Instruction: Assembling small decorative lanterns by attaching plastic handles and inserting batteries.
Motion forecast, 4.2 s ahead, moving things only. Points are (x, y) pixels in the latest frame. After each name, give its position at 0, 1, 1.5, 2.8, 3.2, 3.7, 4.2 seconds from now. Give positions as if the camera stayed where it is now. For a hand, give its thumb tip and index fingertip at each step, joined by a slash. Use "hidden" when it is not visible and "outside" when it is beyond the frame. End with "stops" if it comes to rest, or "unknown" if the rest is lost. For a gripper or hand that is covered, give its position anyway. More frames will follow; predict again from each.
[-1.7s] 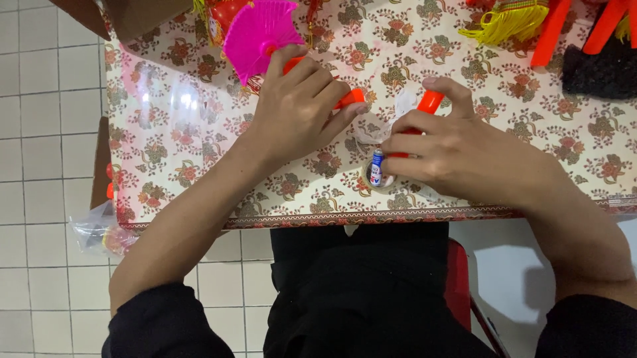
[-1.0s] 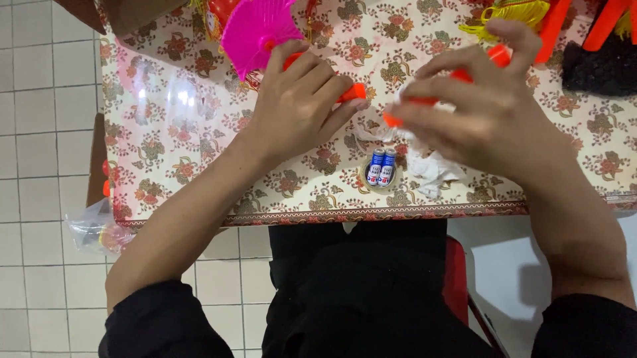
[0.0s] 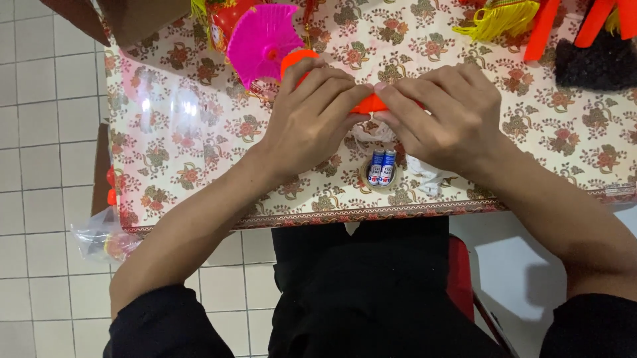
red lantern with pink roof and yellow tassel: (249, 32) (249, 32) (249, 32) (249, 32) (249, 32) (269, 31) (299, 41)
orange plastic lantern handle: (383, 102) (378, 99) (387, 92) (404, 113) (419, 70) (417, 18) (408, 22)
left hand: (375, 104)/(366, 92) (370, 100)/(364, 88) (369, 95)/(363, 77) (369, 112)/(368, 114) (228, 34)/outside (291, 74)/outside (265, 45)/(279, 27)
right hand: (370, 109)/(377, 88) (374, 107)/(379, 86) (384, 95)/(392, 77) (404, 93)/(409, 133) (431, 60)/(425, 89) (420, 35)/(412, 19) (411, 44)/(410, 6)

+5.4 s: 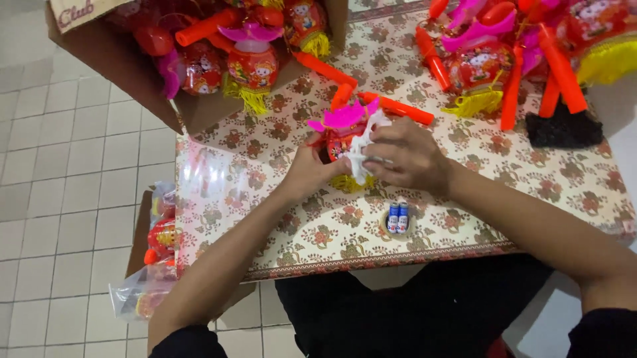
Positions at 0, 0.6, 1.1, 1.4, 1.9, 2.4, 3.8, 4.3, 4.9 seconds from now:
red lantern with pink roof and yellow tassel: (345, 141) (353, 142) (363, 144) (376, 141) (368, 141) (368, 138) (365, 140) (375, 145) (376, 139)
crumpled white tissue: (362, 149) (374, 141) (393, 152) (390, 153) (381, 155) (378, 156) (385, 177) (412, 143) (414, 131)
left hand: (357, 160)/(348, 127) (360, 164)/(352, 129) (352, 173)/(347, 132) (362, 170)/(364, 137) (364, 179)/(360, 140) (364, 167)/(359, 130) (359, 170)/(354, 131) (369, 182)/(365, 134) (365, 173)/(355, 126)
right hand: (365, 154)/(364, 150) (377, 137)/(378, 135) (395, 163)/(392, 160) (395, 150)/(393, 144) (390, 153)/(389, 156) (388, 154)/(391, 153) (391, 165)/(393, 166) (397, 149)/(391, 140) (401, 136)/(404, 147)

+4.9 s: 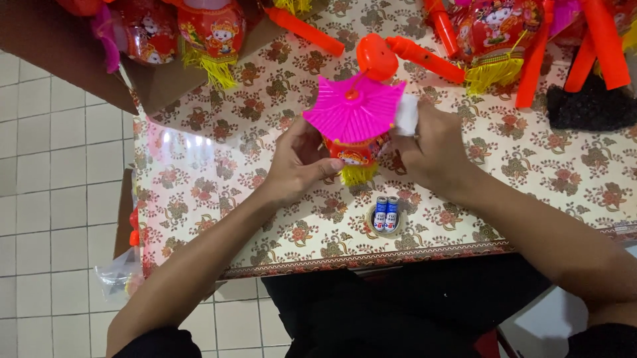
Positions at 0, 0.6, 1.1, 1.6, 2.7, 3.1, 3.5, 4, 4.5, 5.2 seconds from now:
red lantern with pink roof and yellow tassel: (353, 129) (348, 118) (350, 118) (359, 124) (368, 134) (364, 129) (372, 135) (366, 142) (372, 138) (334, 109)
crumpled white tissue: (406, 114) (410, 128) (378, 150) (399, 123) (409, 128) (389, 133) (390, 141) (384, 141) (397, 120) (383, 136)
left hand: (346, 166)/(334, 107) (348, 158)/(325, 103) (354, 160)/(333, 108) (356, 164)/(341, 115) (357, 168)/(352, 127) (358, 167)/(350, 125) (365, 175)/(364, 136) (368, 175)/(369, 140) (367, 174)/(364, 131) (330, 147)/(311, 87)
right hand: (391, 119)/(395, 133) (415, 118)/(409, 111) (380, 136)/(377, 132) (414, 110)/(399, 113) (409, 102)/(414, 102) (395, 138)/(399, 135) (389, 146)/(392, 151) (407, 144)/(405, 141) (420, 121)/(406, 119) (387, 135)/(394, 132)

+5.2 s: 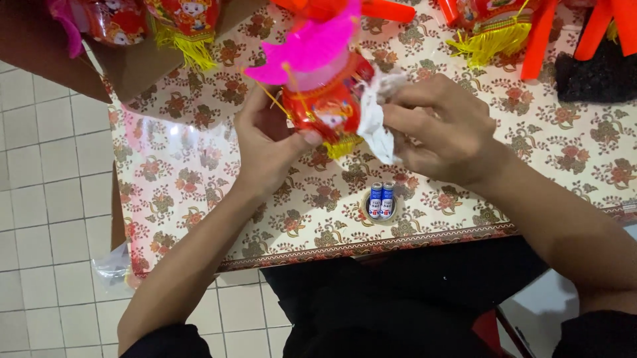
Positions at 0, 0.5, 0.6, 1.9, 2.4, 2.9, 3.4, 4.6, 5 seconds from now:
red lantern with pink roof and yellow tassel: (320, 89) (319, 85) (311, 80) (287, 120) (273, 148) (292, 105) (282, 110) outside outside
orange plastic lantern handle: (383, 9) (383, 9) (383, 9) (383, 9) (401, 65) (410, 118) (410, 112) hidden hidden
crumpled white tissue: (377, 117) (399, 82) (397, 85) (388, 88) (419, 170) stops
left hand: (317, 133)/(294, 65) (299, 136)/(287, 70) (291, 131)/(280, 66) (250, 139)/(256, 94) (226, 143)/(248, 117) (272, 122)/(270, 70) (230, 132)/(266, 59) outside outside
right hand: (382, 117)/(389, 114) (357, 144)/(371, 134) (359, 144)/(367, 139) (366, 119)/(380, 112) (390, 68)/(389, 58) (396, 107)/(400, 69) (411, 93)/(383, 53) unknown

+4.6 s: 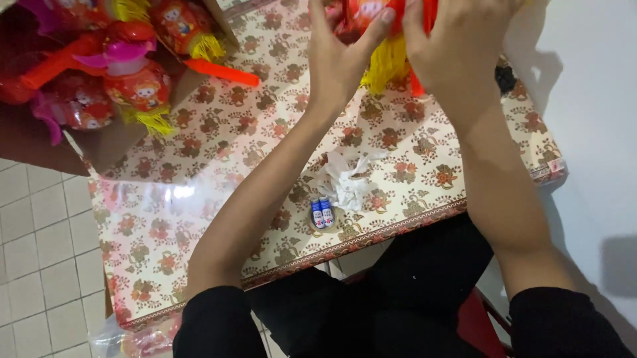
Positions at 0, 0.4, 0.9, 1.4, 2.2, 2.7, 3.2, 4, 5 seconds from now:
red lantern with pink roof and yellow tassel: (376, 18) (371, 20) (369, 24) (357, 19) (362, 3) stops
red lantern with pink roof and yellow tassel: (136, 84) (136, 84) (136, 84) (136, 84) (138, 94) (139, 102) (111, 130) (124, 144) (119, 142)
orange plastic lantern handle: hidden hidden hidden hidden hidden hidden hidden (224, 105) (295, 113)
left hand: (389, 17)/outside (396, 12)/outside (397, 17)/outside (389, 21)/outside (183, 91)/(130, 59) (170, 93)/(115, 71) (108, 111)/(107, 111) (68, 169)/(120, 126) (71, 142)/(108, 107)

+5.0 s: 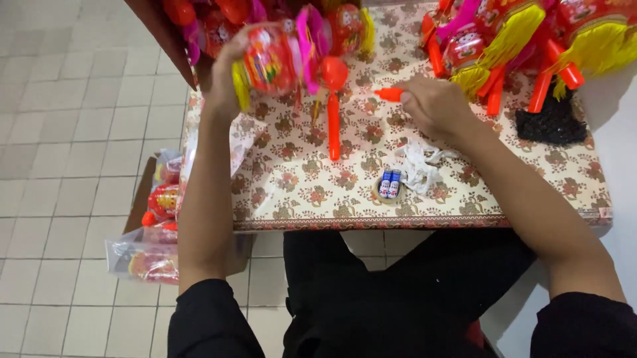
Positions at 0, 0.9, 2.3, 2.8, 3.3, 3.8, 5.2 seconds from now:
red lantern with pink roof and yellow tassel: (273, 60) (290, 96) (280, 92) stops
orange plastic lantern handle: (394, 95) (396, 94) (379, 114) (382, 110) (377, 110) (379, 107) (389, 103)
left hand: (247, 44)/(272, 32) (286, 61)/(295, 55) (366, 121)/(361, 111) (366, 114)/(364, 103) (365, 120)/(368, 101) (363, 113)/(366, 102) (373, 113)/(372, 98)
right hand: (406, 92)/(397, 93) (399, 103)/(398, 87) (381, 121)/(380, 105) (382, 117)/(382, 102) (380, 115)/(383, 102) (381, 111)/(385, 100) (384, 102)/(388, 98)

